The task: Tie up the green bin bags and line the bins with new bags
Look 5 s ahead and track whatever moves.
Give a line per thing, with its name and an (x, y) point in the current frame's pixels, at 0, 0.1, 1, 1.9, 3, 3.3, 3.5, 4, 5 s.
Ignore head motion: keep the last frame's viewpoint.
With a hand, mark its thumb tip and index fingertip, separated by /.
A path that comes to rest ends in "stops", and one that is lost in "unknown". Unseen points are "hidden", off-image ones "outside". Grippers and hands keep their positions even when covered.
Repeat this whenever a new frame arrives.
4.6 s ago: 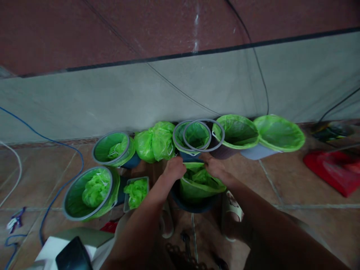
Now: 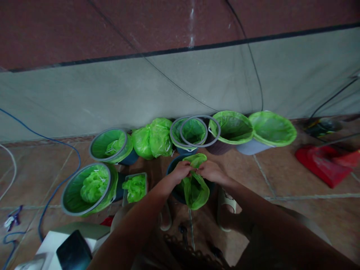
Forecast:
filled green drawstring bin bag: (195, 184) (195, 184) (188, 185) (191, 181) stops
left hand: (195, 169)/(196, 169) (191, 166)/(194, 166) (198, 147)/(199, 138) (195, 155)/(195, 160) (193, 161)/(195, 160) (196, 163)/(202, 160) (192, 159)/(201, 155) (194, 156)/(197, 156) (197, 160)/(196, 159)
right hand: (196, 172)/(201, 175) (197, 168)/(199, 171) (181, 161)/(185, 162) (210, 135)/(210, 136) (198, 164)/(200, 170) (196, 159)/(196, 160) (193, 161)/(193, 160) (195, 156)/(196, 158) (195, 161)/(198, 163)

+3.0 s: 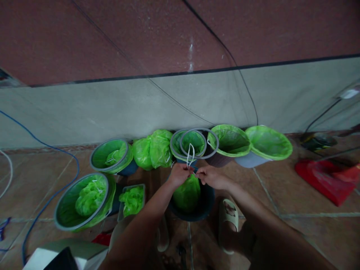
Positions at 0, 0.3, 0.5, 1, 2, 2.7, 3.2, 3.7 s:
right hand: (198, 176)/(199, 182) (195, 172)/(195, 172) (192, 173)/(192, 172) (194, 168)/(195, 170) (194, 173)/(198, 176) (199, 162)/(196, 165) unknown

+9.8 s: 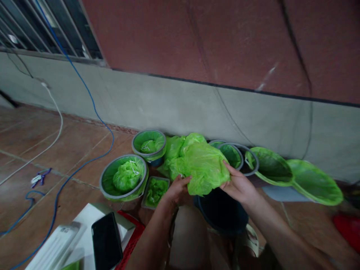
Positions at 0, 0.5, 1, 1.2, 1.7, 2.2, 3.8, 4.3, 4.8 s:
empty green bin bag: (204, 167) (262, 205) (312, 250) (273, 232) (299, 246) outside (255, 238) outside hidden
left hand: (193, 175)/(194, 171) (195, 191)/(188, 185) (223, 186)/(225, 183) (227, 181)/(240, 185) (279, 239)/(259, 203) (225, 173)/(234, 174) (175, 199)/(167, 198) outside outside
right hand: (220, 162)/(213, 161) outside outside outside outside outside outside outside/(277, 268) unknown

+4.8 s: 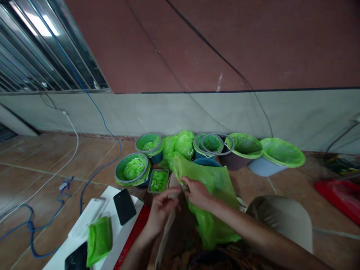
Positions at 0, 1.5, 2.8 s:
empty green bin bag: hidden (221, 181) (185, 181)
left hand: (179, 199)/(181, 193) (180, 145)/(177, 147) (165, 187)/(164, 185)

